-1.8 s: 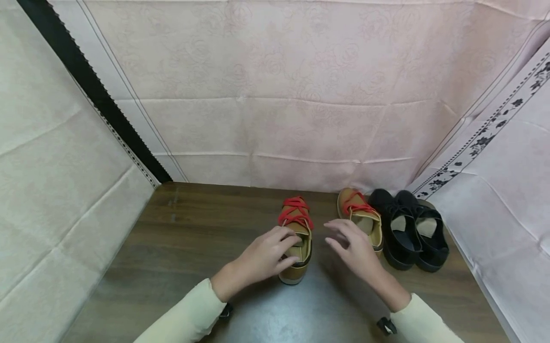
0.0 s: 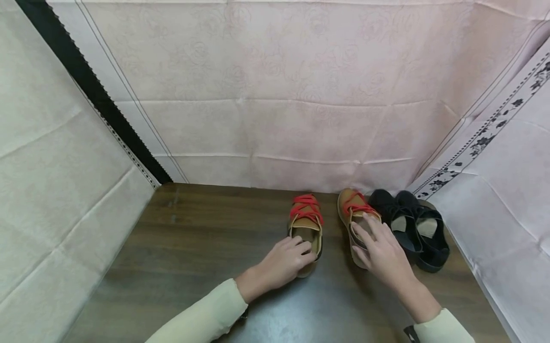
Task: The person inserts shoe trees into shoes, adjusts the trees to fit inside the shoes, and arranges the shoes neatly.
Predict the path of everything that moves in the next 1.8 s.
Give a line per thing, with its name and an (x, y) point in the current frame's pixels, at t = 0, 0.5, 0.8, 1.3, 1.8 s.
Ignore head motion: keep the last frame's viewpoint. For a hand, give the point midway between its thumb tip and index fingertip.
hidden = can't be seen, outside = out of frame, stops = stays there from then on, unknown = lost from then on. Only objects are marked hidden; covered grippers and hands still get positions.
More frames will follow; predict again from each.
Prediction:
tan shoe with red laces: (306, 233) (316, 229) (319, 227) (326, 225) (329, 225)
left hand: (309, 257) (319, 251) (324, 248) (333, 246) (342, 245)
right hand: (350, 235) (354, 232) (356, 231) (362, 231) (361, 229)

